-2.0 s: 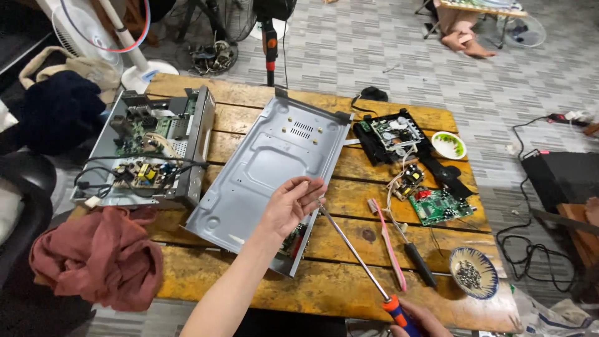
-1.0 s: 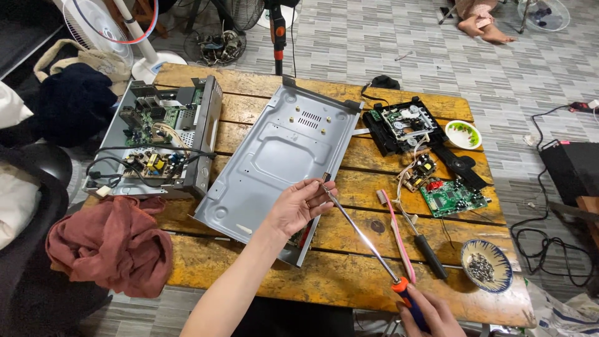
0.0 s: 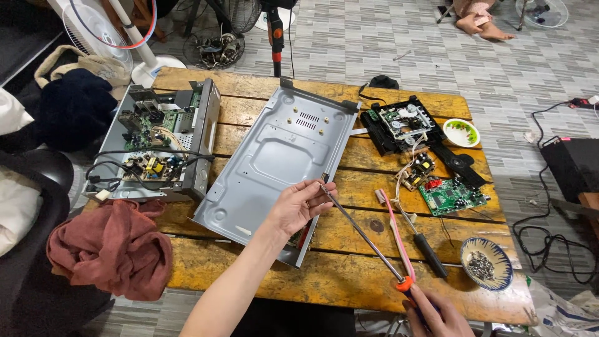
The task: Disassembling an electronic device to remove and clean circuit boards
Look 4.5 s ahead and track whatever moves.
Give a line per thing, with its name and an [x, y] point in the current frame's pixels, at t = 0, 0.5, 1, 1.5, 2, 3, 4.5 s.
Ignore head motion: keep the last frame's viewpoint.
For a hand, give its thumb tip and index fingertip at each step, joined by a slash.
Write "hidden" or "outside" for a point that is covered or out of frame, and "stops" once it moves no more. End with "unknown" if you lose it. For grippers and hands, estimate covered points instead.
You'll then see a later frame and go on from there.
long screwdriver with blue and orange handle: [404, 284] [406, 284] [402, 298] [390, 309] [404, 317] [423, 328] [416, 315]
gray metal chassis tray: [279, 169] [279, 169] [279, 169] [279, 169] [279, 169] [288, 165] [289, 163]
left hand: [320, 186]/[325, 183] [321, 187]/[327, 185] [326, 192]/[333, 191] [331, 201]/[341, 192] [333, 237]/[309, 201] [299, 252]/[298, 214] [284, 251]/[287, 213]
right hand: [412, 303]/[414, 284] [414, 301]/[416, 284] [404, 316]/[408, 282] [383, 313]/[384, 283] [394, 320]/[404, 302] [420, 336]/[416, 311] [413, 319]/[407, 291]

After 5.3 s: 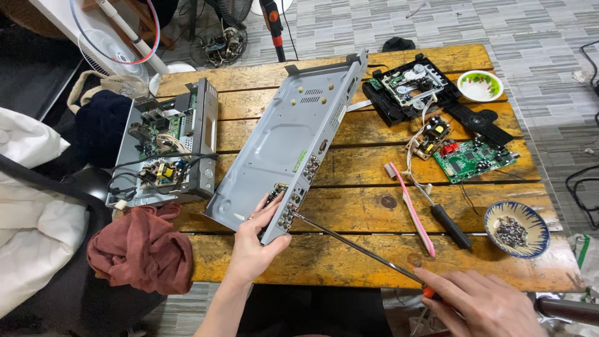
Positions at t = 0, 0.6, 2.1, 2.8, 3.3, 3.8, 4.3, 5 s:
long screwdriver with blue and orange handle: [428, 290] [429, 291] [428, 292] [427, 291] [430, 289] [434, 280] [430, 267] [434, 261]
left hand: [287, 238]/[287, 200] [286, 237]/[286, 199] [287, 237]/[287, 199] [288, 237]/[288, 200] [290, 240]/[292, 203] [311, 231]/[310, 203] stops
right hand: [425, 295]/[416, 266] [425, 295]/[415, 266] [426, 297]/[416, 268] [423, 298]/[415, 268] [428, 297]/[419, 265] [430, 291]/[425, 260] [433, 278]/[428, 247] [443, 274]/[446, 254]

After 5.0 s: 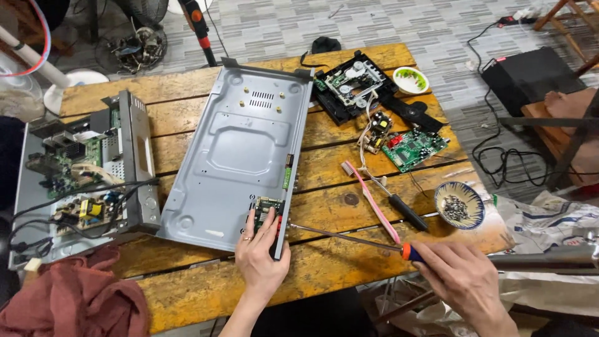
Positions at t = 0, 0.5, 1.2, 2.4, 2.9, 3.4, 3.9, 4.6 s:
long screwdriver with blue and orange handle: [406, 251] [406, 260] [403, 255] [404, 264] [408, 264] [406, 269] [407, 250] [406, 252]
right hand: [416, 261]/[415, 243] [416, 272]/[411, 261] [416, 264]/[407, 249] [423, 274]/[414, 263] [431, 281]/[433, 261] [449, 290]/[456, 280] [472, 258]/[469, 253] [458, 267]/[459, 249]

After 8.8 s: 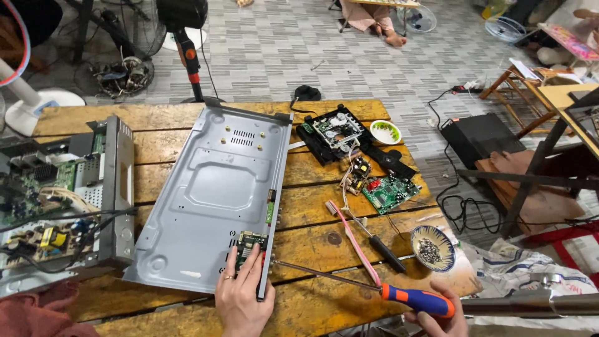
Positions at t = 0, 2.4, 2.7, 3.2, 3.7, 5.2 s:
long screwdriver with blue and orange handle: [386, 291] [383, 285] [385, 283] [382, 284] [379, 285] [382, 278]
gray metal chassis tray: [215, 196] [214, 195] [221, 193] [223, 196] [225, 194] [227, 187]
right hand: [421, 309]/[434, 285] [428, 299]/[429, 278] [426, 290]/[425, 280] [419, 291]/[417, 278] [415, 310]/[416, 281] [414, 294]/[418, 267]

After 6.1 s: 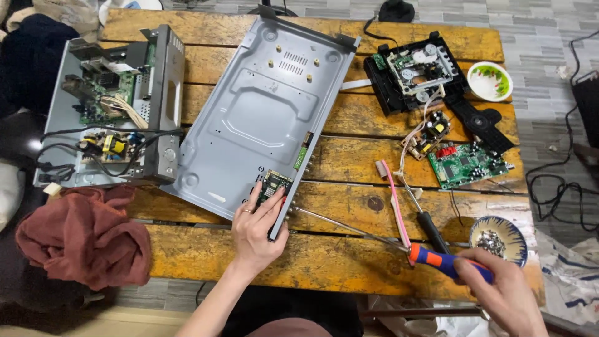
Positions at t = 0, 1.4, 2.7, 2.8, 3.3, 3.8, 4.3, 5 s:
long screwdriver with blue and orange handle: [414, 253] [408, 257] [410, 254] [410, 255] [408, 258] [407, 261] [412, 255] [397, 255]
left hand: [282, 222]/[285, 198] [282, 221]/[284, 197] [286, 223]/[286, 198] [286, 221]/[286, 196] [284, 223]/[285, 198] [286, 222]/[284, 195] [286, 222]/[285, 196] [298, 233]/[275, 190]
right hand: [460, 266]/[453, 267] [450, 285]/[453, 258] [454, 283]/[452, 266] [456, 279]/[450, 261] [453, 282]/[446, 268] [462, 299]/[461, 265] [481, 267]/[459, 271] [440, 302]/[431, 279]

